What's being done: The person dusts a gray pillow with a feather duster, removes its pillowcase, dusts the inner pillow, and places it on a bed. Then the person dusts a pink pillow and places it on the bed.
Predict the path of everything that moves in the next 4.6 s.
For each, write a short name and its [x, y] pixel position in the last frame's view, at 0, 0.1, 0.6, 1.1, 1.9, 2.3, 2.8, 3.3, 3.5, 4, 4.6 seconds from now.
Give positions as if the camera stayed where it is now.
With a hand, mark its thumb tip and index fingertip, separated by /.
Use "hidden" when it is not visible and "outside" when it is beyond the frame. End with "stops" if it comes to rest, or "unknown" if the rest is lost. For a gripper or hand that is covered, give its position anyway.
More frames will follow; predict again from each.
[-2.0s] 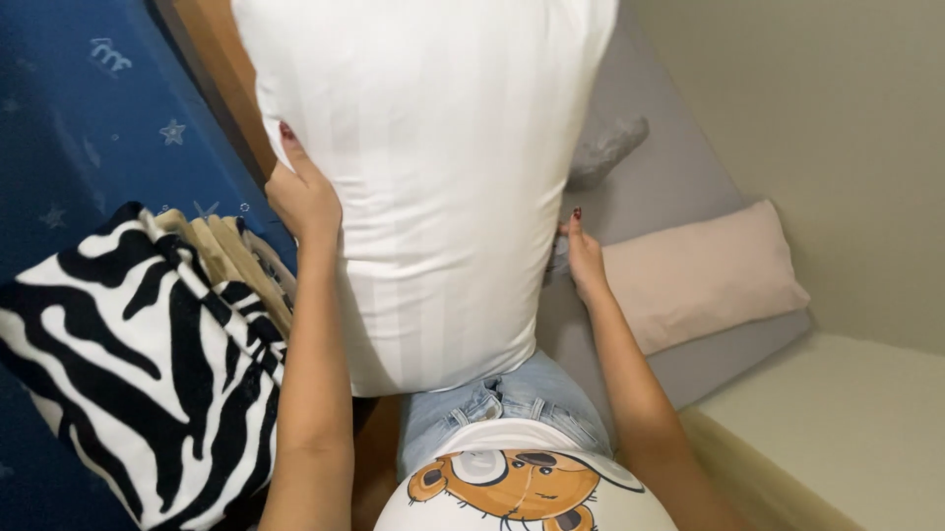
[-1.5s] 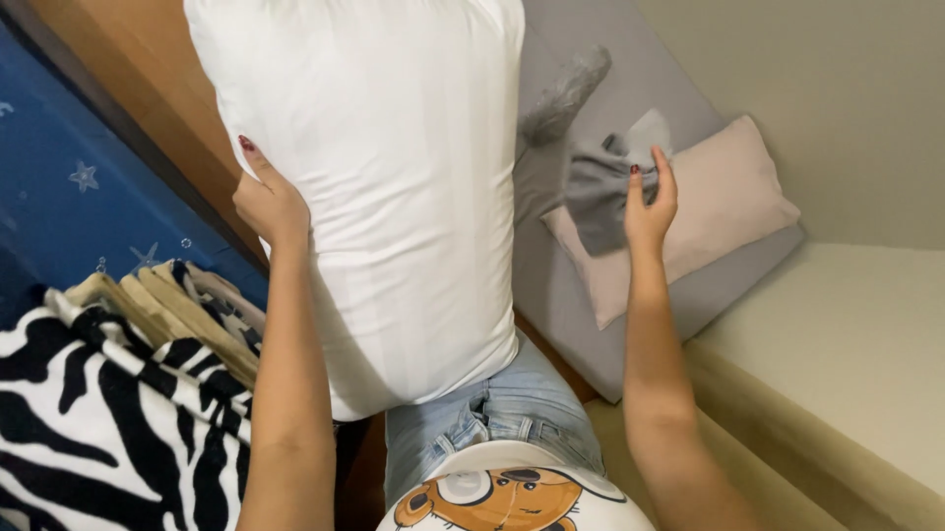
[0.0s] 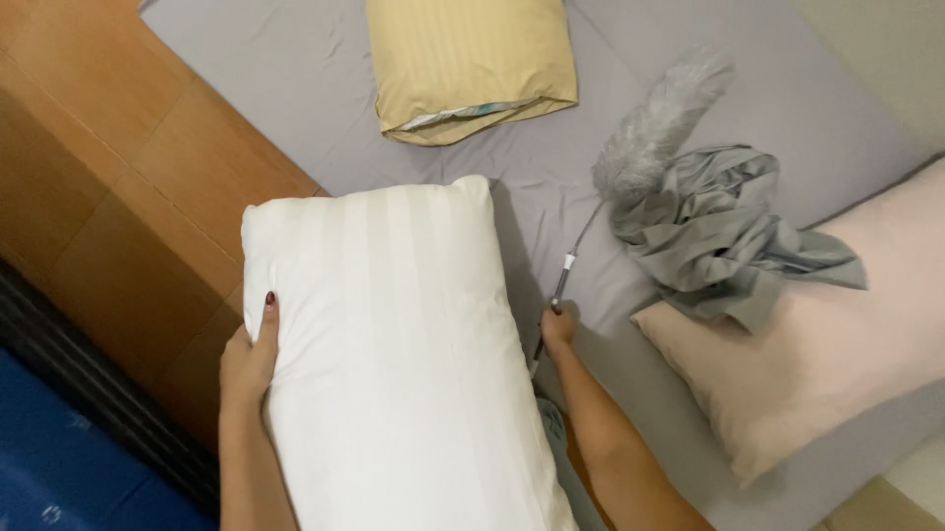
white striped pillow: [396, 369] [395, 369] [399, 375] [439, 285] [321, 377] [262, 478] [268, 474] [305, 455] [307, 438] [327, 437] [315, 407]
gray feather duster: [628, 170] [617, 165] [654, 134] [610, 109] [443, 13] outside [662, 242] [592, 290] [723, 301] [401, 238] [566, 260]
left hand: [271, 296]/[271, 323] [280, 301]/[269, 324] [213, 345]/[241, 335] outside [213, 447]/[204, 441] outside outside outside outside outside [313, 512]/[332, 504]
right hand: [549, 307]/[547, 311] [548, 303]/[548, 301] [609, 307]/[610, 302] [665, 168]/[623, 164] [658, 196]/[648, 163] [705, 414]/[702, 365] [761, 386]/[755, 355] [767, 435]/[732, 400] [792, 390]/[779, 359] [671, 485]/[648, 449] [733, 404]/[708, 364]

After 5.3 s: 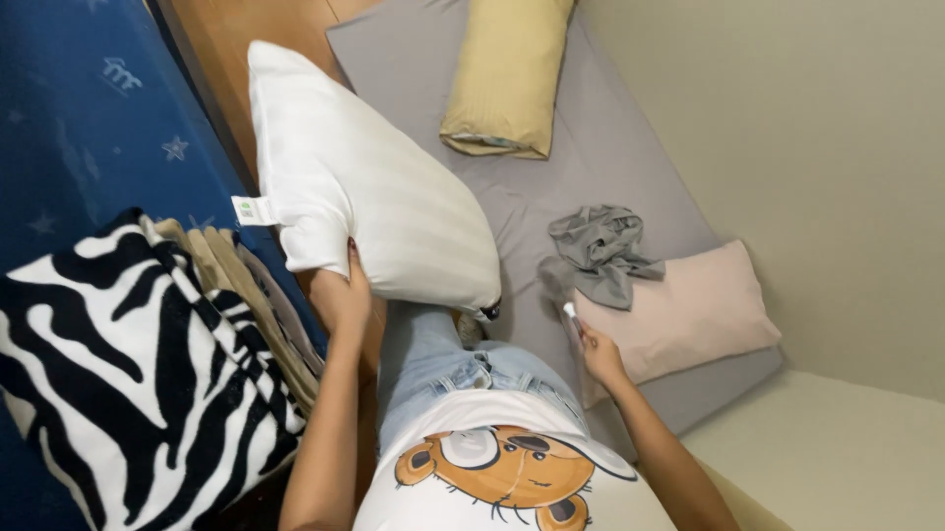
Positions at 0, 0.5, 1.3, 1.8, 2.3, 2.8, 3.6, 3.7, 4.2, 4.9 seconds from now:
white striped pillow: [369, 192] [376, 196] [365, 212] [351, 212] [459, 199] [497, 247] [402, 265] [399, 268] [413, 293] [400, 306]
gray feather duster: [558, 283] [428, 105] [422, 135] [566, 316] [564, 24] [661, 27] outside outside [213, 114] [372, 204]
left hand: [353, 244]/[347, 253] [362, 255]/[357, 268] [335, 242]/[328, 253] [334, 250]/[332, 264] [391, 298]/[393, 283] [393, 312]/[387, 285] [248, 230]/[274, 215] [258, 241]/[269, 233] [324, 273]/[293, 281] [335, 298]/[308, 315]
right hand: [584, 336]/[579, 323] [535, 285]/[525, 254] [555, 326]/[542, 292] [600, 377]/[594, 362] [593, 200]/[582, 207] [629, 173]/[606, 171] [511, 255]/[510, 257] [489, 263]/[490, 263] [403, 321]/[407, 313] [516, 319]/[502, 309]

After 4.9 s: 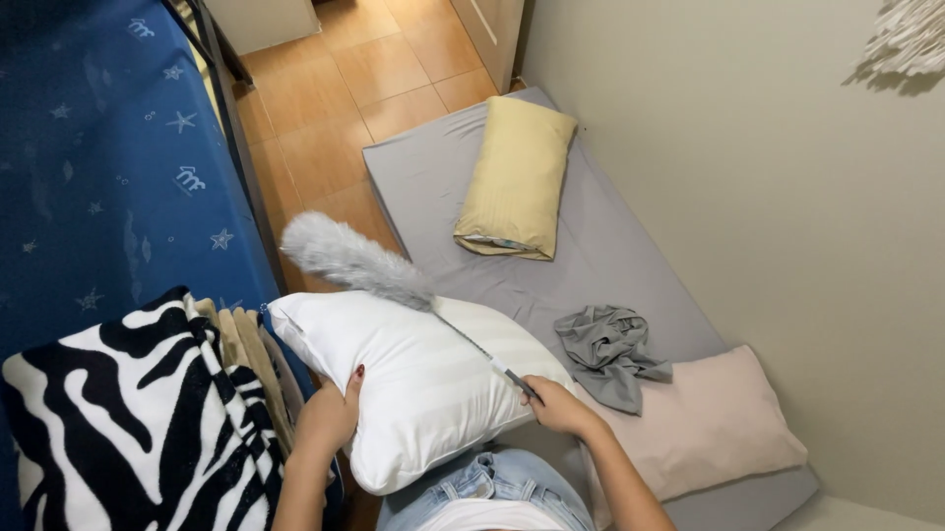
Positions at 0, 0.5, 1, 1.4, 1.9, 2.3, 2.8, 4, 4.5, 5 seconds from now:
white striped pillow: [416, 381] [435, 368] [446, 358] [448, 354] [452, 346] [448, 350] [446, 361] [452, 359] [458, 344] [449, 346]
gray feather duster: [399, 285] [468, 281] [488, 241] [536, 376] [545, 247] [639, 376] [414, 262] [601, 386] [524, 242] [632, 372]
left hand: [357, 369]/[330, 386] [389, 354]/[350, 362] [403, 348]/[361, 348] [396, 357]/[373, 375] [382, 361]/[367, 390] [394, 361]/[372, 378] [397, 364]/[369, 374] [402, 370]/[380, 387] [381, 353]/[373, 384] [385, 362]/[366, 395]
right hand: [528, 401]/[515, 390] [529, 383]/[528, 381] [566, 358]/[564, 360] [633, 471]/[634, 473] [616, 394]/[612, 401] [669, 421]/[678, 438] [553, 389]/[538, 358] [636, 423]/[632, 411] [614, 388]/[614, 351] [652, 452]/[653, 433]

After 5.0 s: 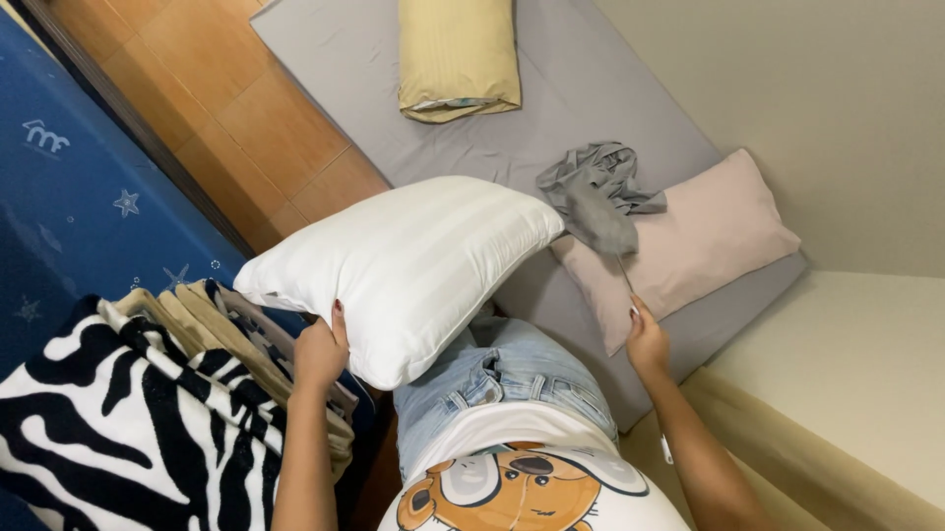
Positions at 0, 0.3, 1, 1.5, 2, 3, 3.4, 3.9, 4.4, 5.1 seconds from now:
white striped pillow: [406, 268] [401, 267] [417, 262] [423, 264] [428, 260] [121, 33] outside outside outside outside
gray feather duster: [610, 233] [408, 192] [604, 240] [587, 167] [543, 156] stops
left hand: [340, 308]/[334, 342] [331, 303]/[335, 340] [342, 303]/[346, 343] [342, 313]/[349, 349] [376, 315]/[372, 345] [226, 267]/[232, 254] [141, 231]/[186, 227] [42, 173]/[104, 187] outside/[15, 283] [91, 258]/[146, 271]
right hand: [636, 317]/[635, 298] [566, 328]/[546, 302] [620, 314]/[631, 294] [579, 248]/[614, 227] [527, 235]/[489, 250] [366, 76]/[354, 69] [207, 18]/[219, 3] outside [72, 136]/[83, 147] [58, 77]/[57, 55]

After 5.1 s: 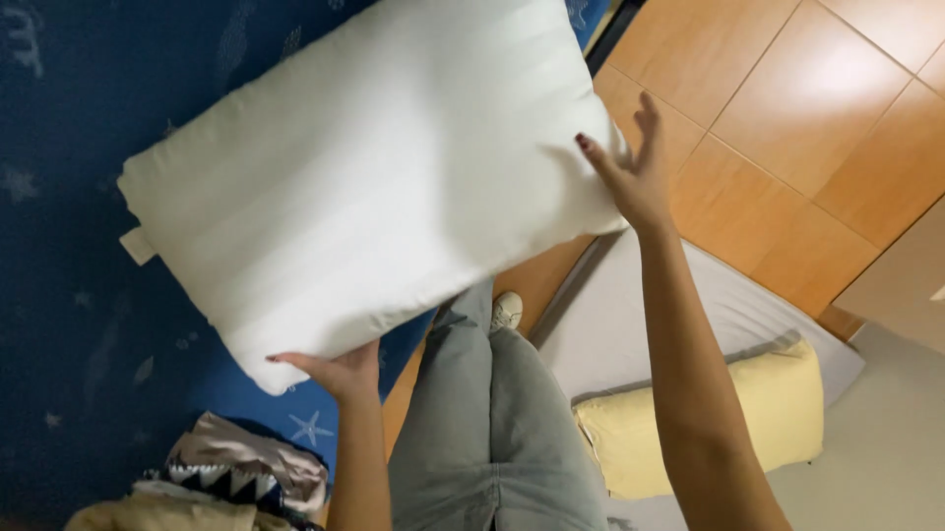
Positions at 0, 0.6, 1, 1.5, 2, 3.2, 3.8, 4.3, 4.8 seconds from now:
white striped pillow: [384, 177] [454, 76] outside outside outside outside hidden hidden hidden
left hand: [275, 362]/[305, 312] [255, 272]/[258, 224] outside outside [658, 167]/[654, 154] [546, 422]/[622, 373] [449, 484]/[524, 503] [502, 528]/outside outside
right hand: [592, 134]/[647, 94] [704, 209]/[690, 218] outside/[919, 6] outside [843, 18]/outside [617, 436]/[644, 417] [484, 515]/[485, 504] [474, 502]/[476, 489] outside

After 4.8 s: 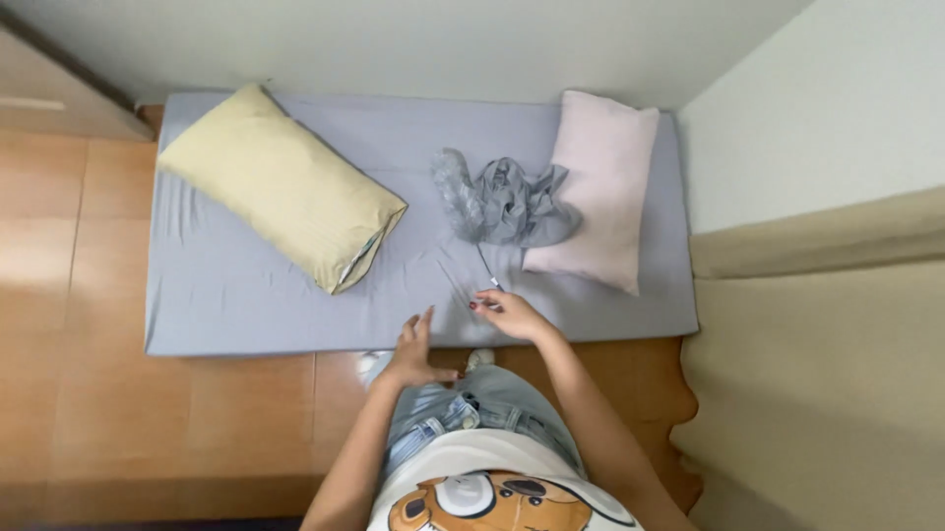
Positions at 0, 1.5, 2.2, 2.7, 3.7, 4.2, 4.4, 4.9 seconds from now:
pink pillow: [598, 192] [598, 192] [598, 192] [635, 90] [853, 286] [734, 251] [527, 231] [428, 242]
left hand: [455, 372]/[421, 302] [615, 277]/[572, 239] [581, 275]/[534, 262] [565, 284]/[525, 281] [628, 322]/[588, 335] [560, 344]/[519, 345] [481, 344]/[462, 346] [460, 357]/[456, 361]
right hand: [476, 309]/[473, 296] [622, 253]/[610, 228] [581, 207]/[587, 193] [627, 185]/[638, 191] [760, 287]/[736, 279] [692, 256]/[669, 242] [604, 274]/[593, 268] [551, 229]/[555, 225]

